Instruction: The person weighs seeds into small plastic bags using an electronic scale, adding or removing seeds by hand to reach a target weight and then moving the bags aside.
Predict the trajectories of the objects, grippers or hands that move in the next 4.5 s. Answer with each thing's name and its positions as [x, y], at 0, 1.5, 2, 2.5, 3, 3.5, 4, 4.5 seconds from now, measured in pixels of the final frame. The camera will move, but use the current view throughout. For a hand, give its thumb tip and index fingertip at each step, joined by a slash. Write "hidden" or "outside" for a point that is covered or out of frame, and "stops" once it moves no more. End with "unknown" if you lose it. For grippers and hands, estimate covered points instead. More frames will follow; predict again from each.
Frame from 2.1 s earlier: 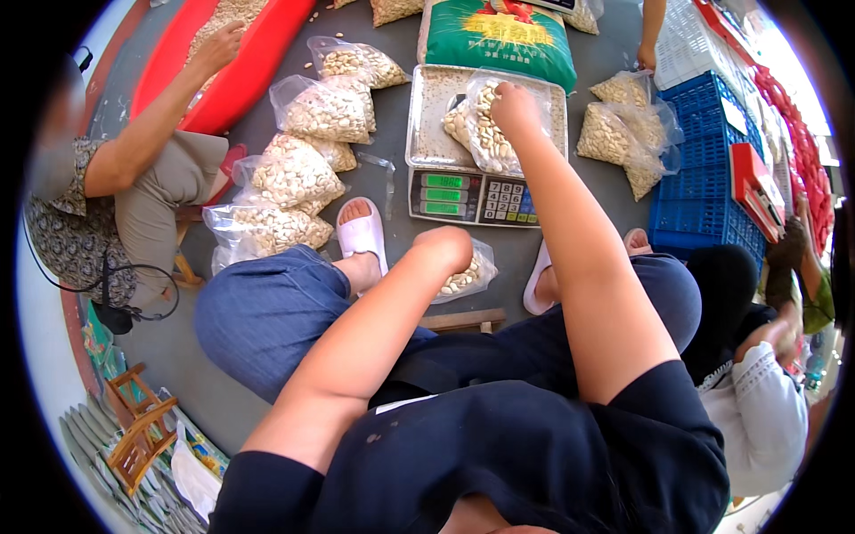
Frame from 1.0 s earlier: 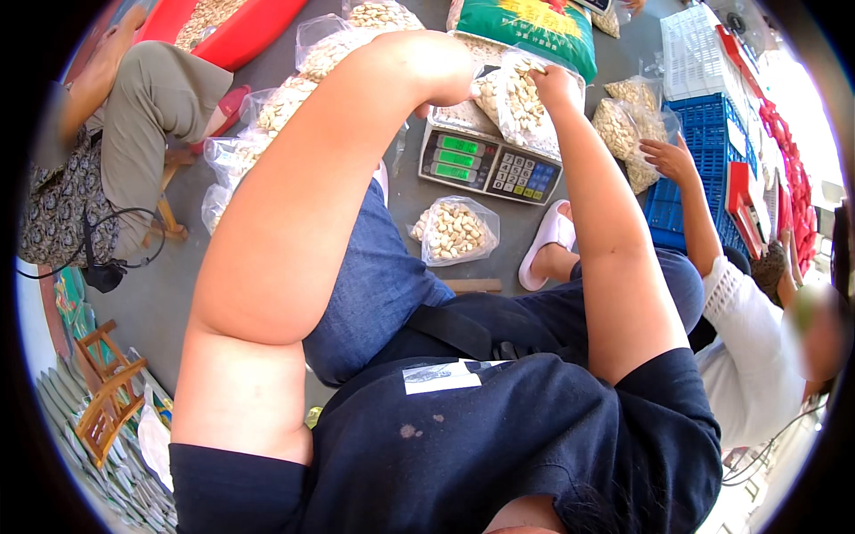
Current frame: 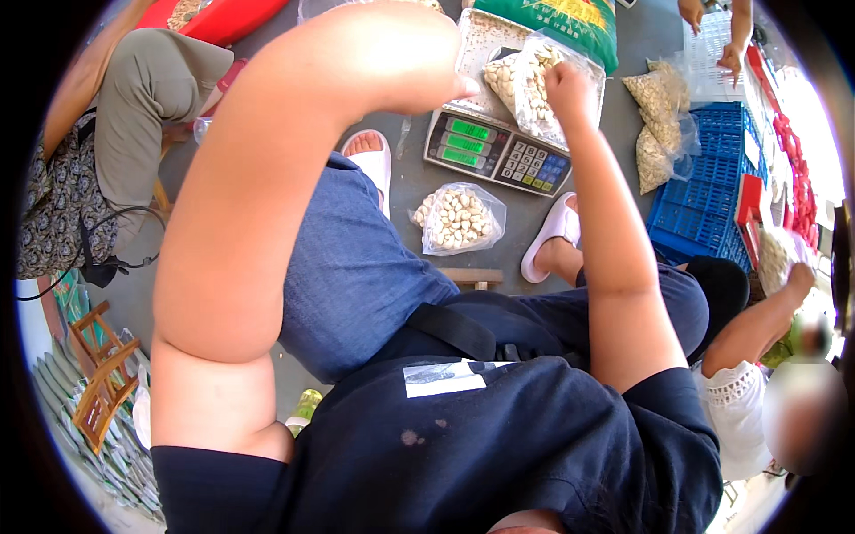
clear plastic bag of seeds: [529, 87] [540, 91] [540, 87] [645, 174] [633, 179] stops
clear plastic bag of seeds: [345, 30] [345, 30] [345, 30] [345, 30] [345, 30] [354, 39] [381, 27] [550, 85]
left hand: [466, 88]/[420, 82] [515, 95]/[474, 83] [511, 59]/[509, 51] [663, 149]/[666, 154] [487, 13]/[480, 16] [327, 21]/[280, 8] outside [526, 48]/[512, 58]
right hand: [544, 71]/[550, 80] [577, 129]/[550, 115] [601, 119]/[601, 118] [698, 189]/[699, 194] [667, 167]/[662, 163] [417, 49]/[394, 18] [430, 11]/[448, 9] [609, 90]/[604, 87]

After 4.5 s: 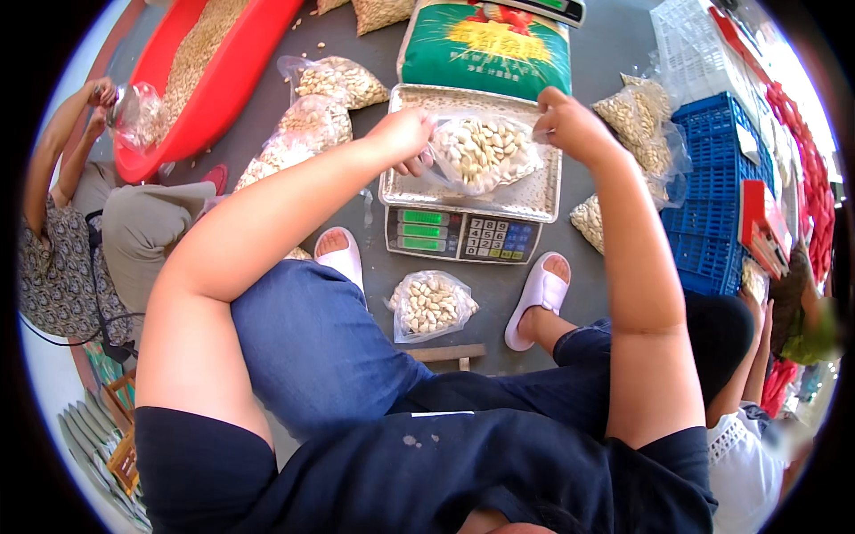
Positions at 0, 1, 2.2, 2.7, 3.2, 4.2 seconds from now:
left hand: [438, 121]/[431, 135] [472, 145]/[473, 148] [460, 110]/[465, 116] [476, 122]/[485, 120] [494, 131]/[500, 124] [422, 278]/[432, 275]
right hand: [548, 136]/[541, 134] [510, 150]/[525, 144] [481, 108]/[485, 115] [491, 116]/[485, 118] [507, 129]/[499, 130] [430, 276]/[426, 280]

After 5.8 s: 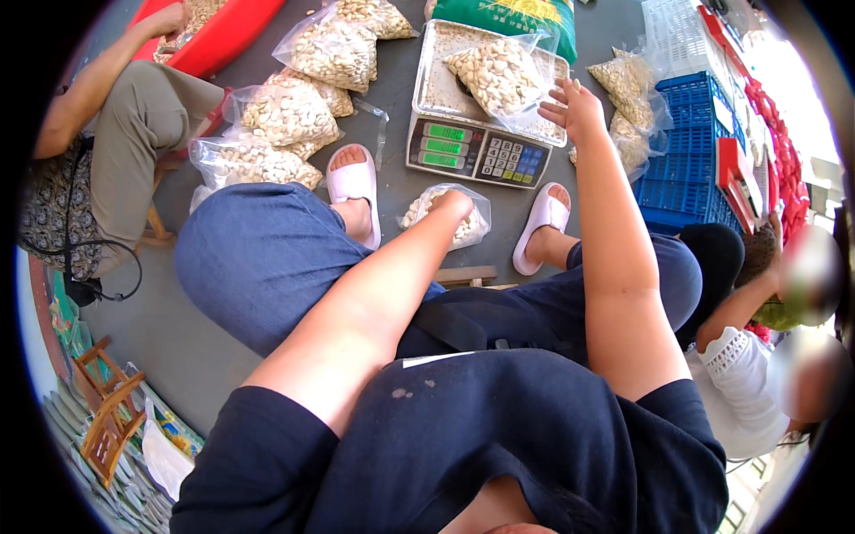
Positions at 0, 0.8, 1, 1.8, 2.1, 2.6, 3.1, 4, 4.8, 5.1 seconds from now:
clear plastic bag of seeds: [502, 77] [494, 75] [491, 80] [525, 72] [536, 84] [585, 73] [600, 160] [607, 144] stops
clear plastic bag of seeds: [331, 53] [331, 53] [331, 53] [331, 53] [331, 53] [331, 53] [331, 53] [326, 52] [511, 72] [513, 77]
left hand: [461, 207]/[457, 207] [499, 197]/[491, 189] [525, 146]/[505, 127] [505, 46]/[476, 43] [532, 73]/[497, 47] [576, 36]/[578, 38] [594, 91]/[591, 91] [291, 33]/[291, 37] [481, 49]/[459, 69] [526, 30]/[528, 23]
right hand: [565, 80]/[557, 83] [522, 75]/[518, 72] [503, 76]/[509, 74] [593, 51]/[593, 61] [564, 83]/[555, 65] [631, 87]/[631, 98] [629, 167]/[629, 173] [343, 63]/[350, 62] [578, 71]/[574, 64] [527, 47]/[519, 46]

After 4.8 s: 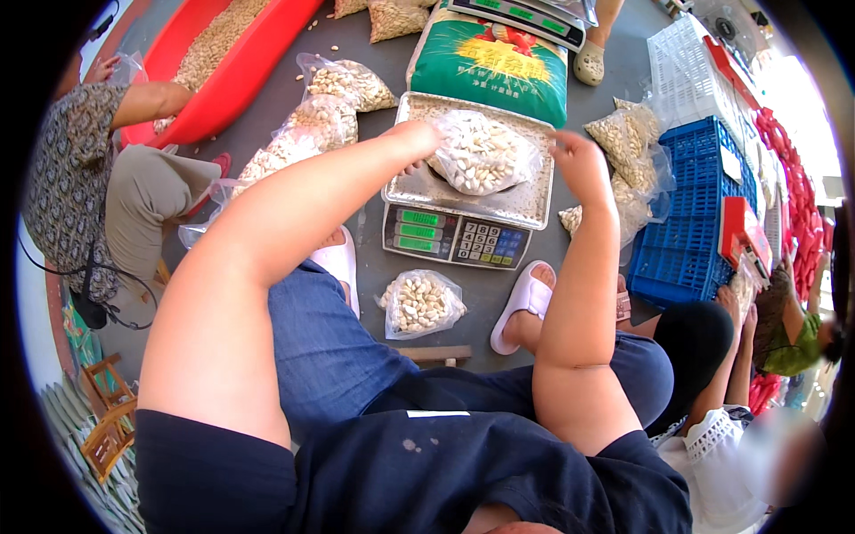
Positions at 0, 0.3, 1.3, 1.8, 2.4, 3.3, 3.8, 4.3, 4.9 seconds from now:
left hand: [446, 129]/[425, 152] [488, 106]/[490, 97] [493, 129]/[496, 131] [472, 147]/[462, 152] [478, 106]/[481, 106] [470, 125]/[479, 128] [417, 258]/[421, 258] [406, 283]/[408, 274] [422, 233]/[430, 231]
right hand: [552, 147]/[550, 137] [495, 123]/[489, 121] [495, 108]/[489, 107] [499, 138]/[520, 145] [488, 110]/[482, 108] [488, 131]/[480, 127] [427, 262]/[423, 259] [442, 296]/[451, 278] [461, 219]/[458, 219]

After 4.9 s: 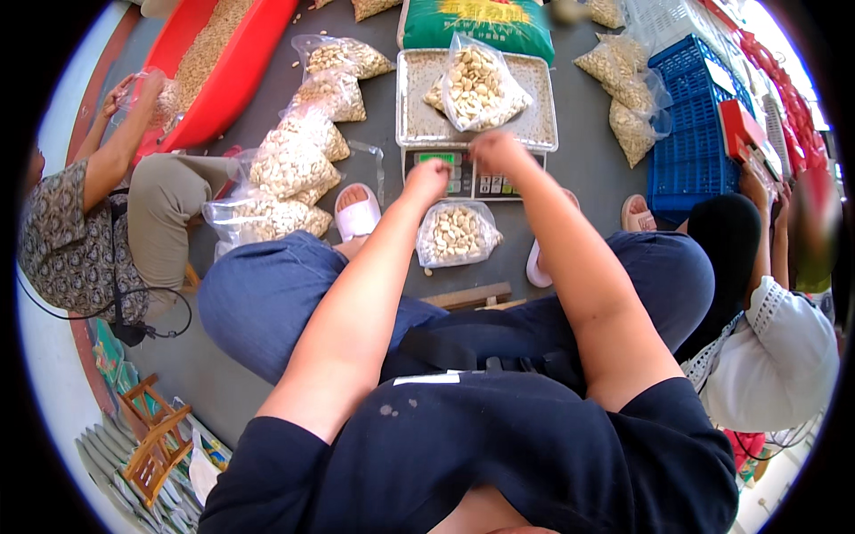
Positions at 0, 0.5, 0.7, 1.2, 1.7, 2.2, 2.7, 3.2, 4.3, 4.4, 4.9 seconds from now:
left hand: [441, 175]/[448, 173] [450, 66]/[461, 55] [444, 17]/[450, 15] [354, 119]/[340, 128] [347, 139]/[327, 148] [348, 142]/[323, 149] [356, 132]/[331, 144] [363, 130]/[342, 136] [316, 170]/[309, 168] [315, 170]/[309, 166] [330, 154]/[319, 154]
right hand: [477, 152]/[474, 154] [458, 86]/[464, 67] [455, 94]/[458, 86] [459, 55]/[470, 56] [466, 53]/[481, 58] [474, 46]/[486, 53] [481, 46]/[493, 54] [482, 54]/[496, 60] [422, 161]/[419, 159] [454, 90]/[452, 84] [475, 78]/[483, 74]

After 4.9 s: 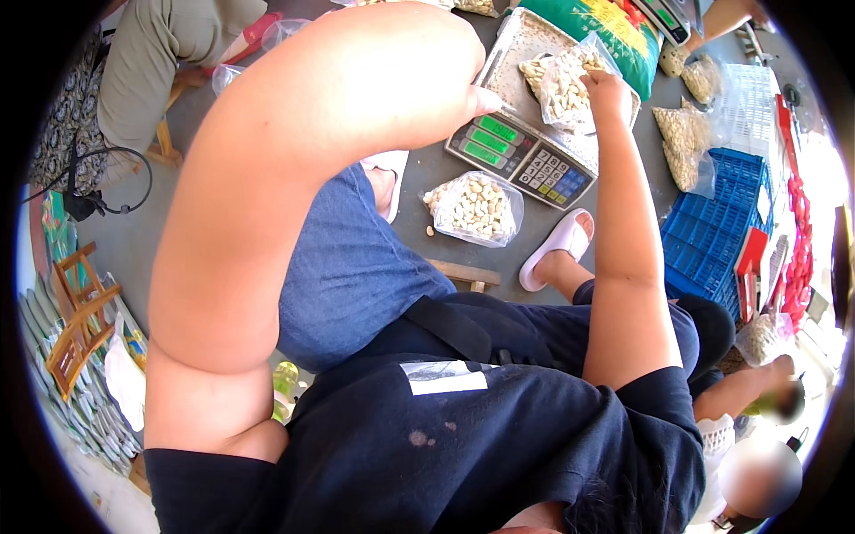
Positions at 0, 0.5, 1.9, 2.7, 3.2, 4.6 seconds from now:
clear plastic bag of seeds: [566, 87] [566, 87] [566, 87] [566, 87] [576, 89] [656, 193]
left hand: [485, 97]/[457, 83] [508, 107]/[438, 107] [497, 113]/[477, 89] [534, 96]/[508, 76] [576, 88]/[543, 68] [597, 40]/[592, 37]
right hand: [580, 77]/[587, 78] [503, 200]/[502, 190] [555, 100]/[563, 100] [518, 189]/[522, 179] [607, 93]/[631, 96] [694, 157]/[688, 147]

